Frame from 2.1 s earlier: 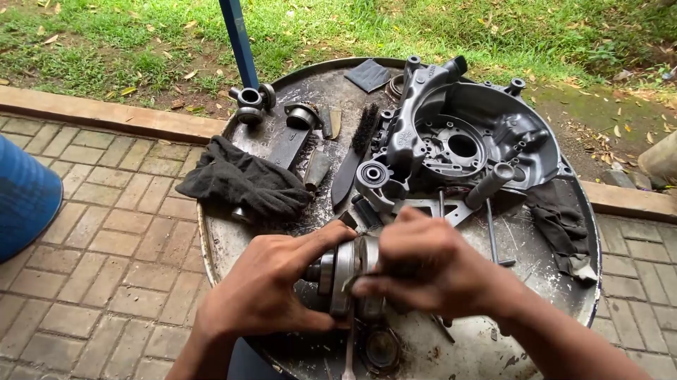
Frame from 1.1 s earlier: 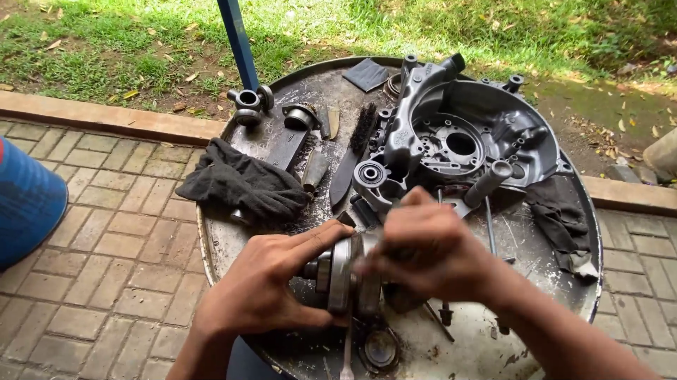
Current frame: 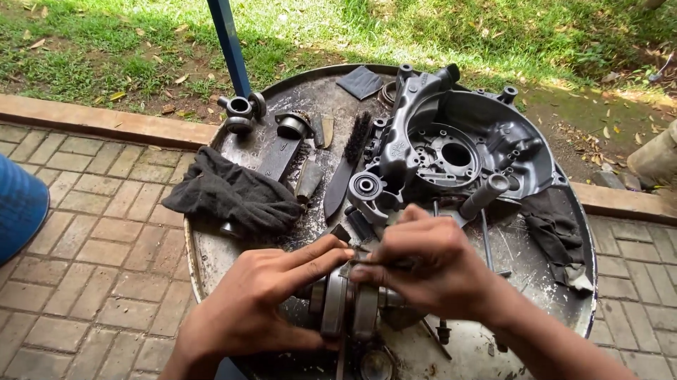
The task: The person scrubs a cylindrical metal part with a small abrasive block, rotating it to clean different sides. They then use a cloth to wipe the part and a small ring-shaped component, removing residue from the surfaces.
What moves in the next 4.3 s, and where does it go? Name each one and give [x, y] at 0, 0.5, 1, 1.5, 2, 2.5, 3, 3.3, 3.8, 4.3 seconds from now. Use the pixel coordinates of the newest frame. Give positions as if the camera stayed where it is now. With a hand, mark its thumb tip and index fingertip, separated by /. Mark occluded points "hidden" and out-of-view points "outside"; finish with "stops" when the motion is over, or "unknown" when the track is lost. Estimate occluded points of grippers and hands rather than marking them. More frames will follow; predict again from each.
steel crankshaft with connecting rod: [349, 301] [348, 299] [349, 300] [347, 299] [347, 300] [347, 298] [345, 286] [346, 279] stops
folded gray sandpaper piece: [361, 260] [363, 260] [357, 275] [337, 293] [345, 297] [352, 300] [349, 275] [350, 278] [349, 289] [352, 281]
left hand: [326, 340]/[346, 252] [329, 338]/[343, 252] [332, 343]/[344, 252] [332, 342]/[344, 254] [330, 344]/[344, 254] [326, 341]/[343, 251] [338, 335]/[345, 237] [335, 332]/[343, 227] stops
right hand: [353, 283]/[382, 278] [356, 278]/[380, 275] [349, 295]/[357, 290] [343, 307]/[355, 292] [347, 321]/[359, 302] [347, 321]/[367, 305] [348, 296]/[374, 284] [349, 297]/[366, 282] [350, 303]/[346, 303] [341, 279]/[380, 288]

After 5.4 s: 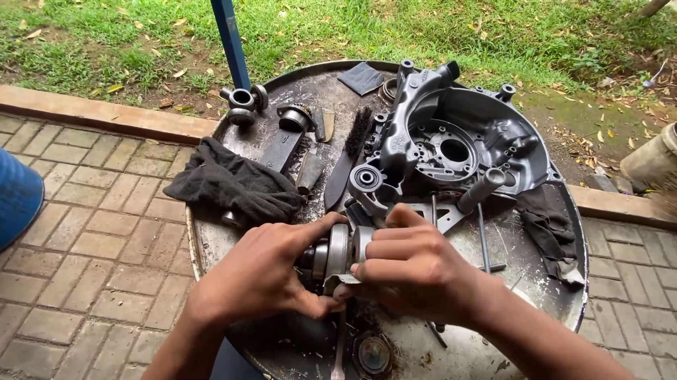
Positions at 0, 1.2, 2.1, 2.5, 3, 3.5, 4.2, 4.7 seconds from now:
folded gray sandpaper piece: [341, 282] [349, 278] [358, 258] [353, 279] [353, 272] [354, 278] [379, 228] [366, 251]
left hand: [337, 308]/[344, 214] [343, 305]/[345, 217] [344, 310]/[342, 214] [344, 309]/[343, 213] [344, 311]/[342, 215] [346, 315]/[341, 223] stops
right hand: [345, 293]/[364, 281] [364, 284]/[361, 270] [372, 268]/[379, 260] [347, 300]/[359, 277] [350, 293]/[377, 265] [354, 292]/[403, 264] [378, 241]/[389, 228] [362, 266]/[368, 258]

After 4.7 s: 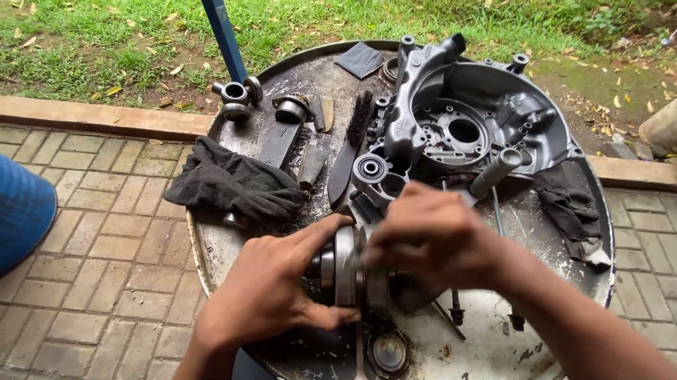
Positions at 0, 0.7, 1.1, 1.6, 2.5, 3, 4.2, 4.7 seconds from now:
steel crankshaft with connecting rod: [359, 268] [357, 271] [358, 270] [357, 275] [358, 276] [359, 275] [359, 279] [360, 285]
folded gray sandpaper piece: [371, 251] [362, 261] [372, 260] [361, 280] [373, 260] [374, 264] [358, 302] [364, 249]
left hand: [358, 321]/[346, 220] [357, 327]/[342, 219] [357, 326]/[342, 219] [360, 336]/[346, 226] [353, 328]/[347, 225] [358, 335]/[349, 223] [345, 330]/[354, 231] [356, 333]/[353, 237]
right hand: [367, 268]/[373, 259] [363, 273]/[376, 262] [369, 266]/[382, 259] [367, 280]/[369, 286] [384, 267]/[387, 256] [378, 287]/[381, 269] [365, 285]/[373, 297] [360, 262]/[385, 265]

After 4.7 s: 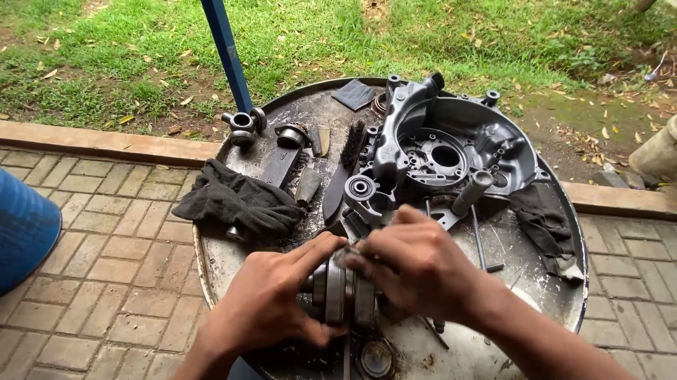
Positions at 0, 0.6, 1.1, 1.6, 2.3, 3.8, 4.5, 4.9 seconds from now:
steel crankshaft with connecting rod: [348, 288] [347, 283] [346, 270] [346, 273] [346, 277] [345, 277] [342, 277] [339, 277]
folded gray sandpaper piece: [350, 252] [377, 210] [380, 222] [369, 263] [372, 250] [355, 281] [353, 275] [352, 272]
left hand: [345, 334]/[342, 244] [340, 330]/[340, 240] [343, 318]/[342, 231] [345, 319]/[342, 232] [342, 325]/[341, 232] [344, 325]/[338, 228] [340, 326]/[336, 229] [335, 328]/[331, 231]
right hand: [346, 263]/[368, 266] [388, 226]/[374, 214] [383, 236]/[368, 210] [363, 262]/[370, 263] [362, 257]/[396, 273] [350, 299]/[337, 247] [344, 286]/[339, 257] [345, 272]/[348, 259]

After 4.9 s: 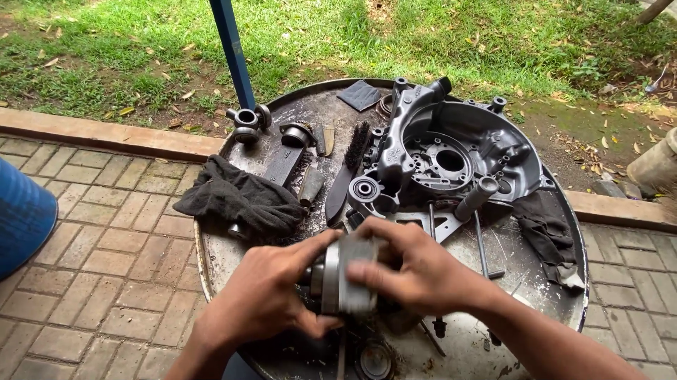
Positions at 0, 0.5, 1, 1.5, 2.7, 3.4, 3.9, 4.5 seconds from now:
steel crankshaft with connecting rod: [343, 278] [347, 285] [347, 286] [349, 291] [352, 302] [341, 293] [346, 299] [349, 295]
folded gray sandpaper piece: [358, 272] [366, 241] [393, 202] [392, 218] [390, 233] [349, 306] [359, 299] [366, 299]
left hand: [337, 329]/[336, 231] [339, 326]/[342, 239] [339, 329]/[341, 241] [340, 353]/[344, 256] [343, 335]/[345, 259] [356, 324]/[320, 248] [354, 344]/[332, 244] [353, 340]/[329, 243]
right hand: [350, 273]/[353, 260] [361, 236]/[342, 217] [395, 212]/[384, 194] [397, 229]/[390, 203] [397, 249]/[399, 241] [348, 341]/[365, 316] [348, 303]/[340, 255] [349, 304]/[332, 262]

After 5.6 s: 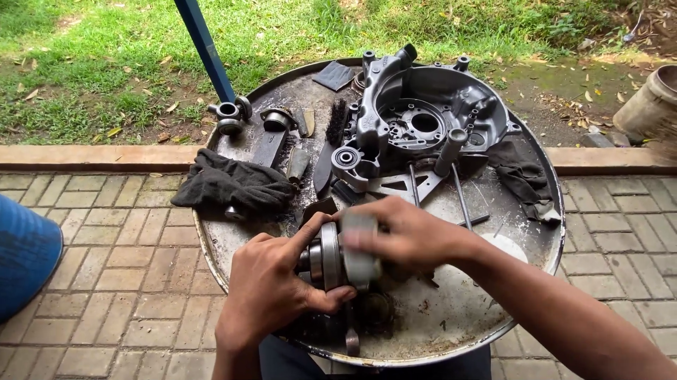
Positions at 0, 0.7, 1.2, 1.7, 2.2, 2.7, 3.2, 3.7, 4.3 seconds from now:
folded gray sandpaper piece: [361, 246] [355, 246] [356, 223] [358, 218] [355, 246] [358, 223] [360, 251] [360, 257] [364, 259]
left hand: [352, 297]/[320, 213] [357, 303]/[321, 213] [359, 303]/[325, 213] [358, 302]/[327, 211] [350, 312]/[326, 211] [357, 308]/[332, 209] [347, 292]/[319, 212] [354, 305]/[326, 219] [354, 309]/[327, 216]
right hand: [343, 241]/[343, 249] [345, 259]/[350, 250] [341, 231]/[353, 244] [343, 224]/[386, 235] [357, 288]/[328, 216] [342, 224]/[376, 237] [346, 272]/[326, 219] [345, 265]/[326, 223] [351, 271]/[321, 223]

